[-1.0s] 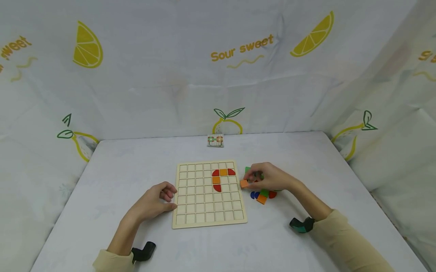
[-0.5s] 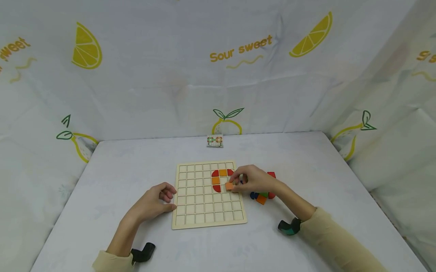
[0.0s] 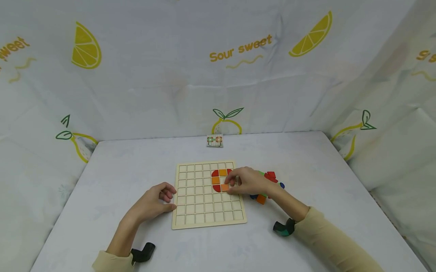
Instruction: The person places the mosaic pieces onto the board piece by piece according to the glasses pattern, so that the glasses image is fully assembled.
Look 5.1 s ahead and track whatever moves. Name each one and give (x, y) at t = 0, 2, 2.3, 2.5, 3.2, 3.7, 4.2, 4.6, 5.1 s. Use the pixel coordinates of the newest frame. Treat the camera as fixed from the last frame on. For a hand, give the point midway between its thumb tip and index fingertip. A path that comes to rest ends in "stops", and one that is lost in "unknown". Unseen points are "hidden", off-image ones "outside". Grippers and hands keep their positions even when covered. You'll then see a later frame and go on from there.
red quarter-circle tile: (270, 175) (269, 175) (269, 174) (269, 175) (269, 175) (263, 171) (250, 175) (240, 178) (234, 182)
right hand: (232, 190) (269, 178) (271, 178) (271, 178) (271, 178) (267, 174) (253, 177) (243, 180) (239, 181)

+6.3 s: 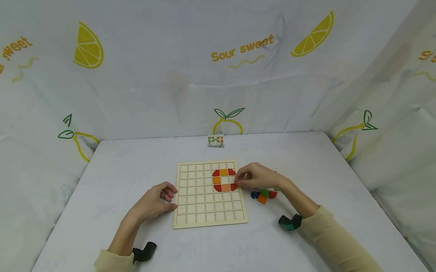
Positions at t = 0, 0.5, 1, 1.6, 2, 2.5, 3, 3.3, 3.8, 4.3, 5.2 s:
blue semicircle tile: (256, 173) (256, 173) (256, 173) (256, 172) (256, 173) (256, 168) (249, 170) (246, 170) (252, 169) (255, 172) (255, 173)
right hand: (242, 185) (255, 176) (261, 174) (261, 175) (262, 176) (262, 171) (255, 171) (251, 172) (258, 172) (260, 174) (265, 184)

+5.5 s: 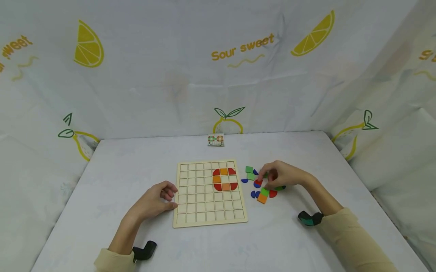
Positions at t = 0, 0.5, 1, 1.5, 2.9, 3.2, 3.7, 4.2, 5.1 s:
orange square tile: (262, 199) (262, 199) (262, 199) (260, 193) (232, 178) stops
blue semicircle tile: (245, 181) (245, 181) (245, 181) (245, 181) (245, 181) (245, 181) (245, 181) (245, 181) (236, 193)
right hand: (267, 186) (268, 199) (267, 200) (265, 195) (240, 180) (241, 178) (249, 183) (251, 184) (242, 195)

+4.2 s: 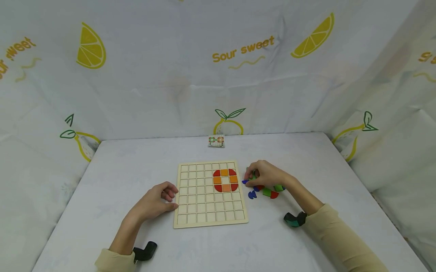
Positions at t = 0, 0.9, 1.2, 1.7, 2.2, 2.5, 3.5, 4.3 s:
blue semicircle tile: (245, 182) (236, 194) stops
right hand: (252, 185) (243, 196) (243, 198) (241, 196) (242, 194) (249, 194) (260, 196) (256, 194)

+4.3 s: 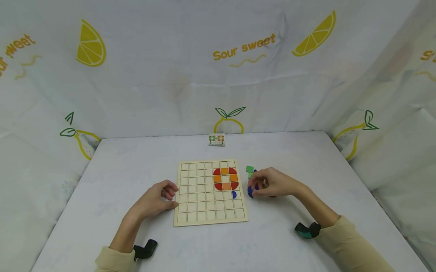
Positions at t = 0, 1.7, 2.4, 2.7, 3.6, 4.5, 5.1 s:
blue semicircle tile: (250, 190) (236, 204) stops
right hand: (257, 192) (242, 201) (245, 197) (249, 191) (262, 177) stops

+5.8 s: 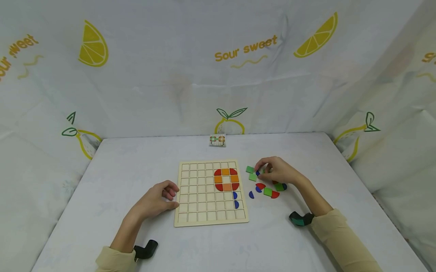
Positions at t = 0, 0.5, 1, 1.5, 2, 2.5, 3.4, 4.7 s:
blue semicircle tile: (258, 173) (253, 175) (240, 187) (232, 208) (232, 215) stops
right hand: (262, 175) (258, 177) (246, 189) (236, 211) (236, 216) (236, 217) (242, 201) (258, 179)

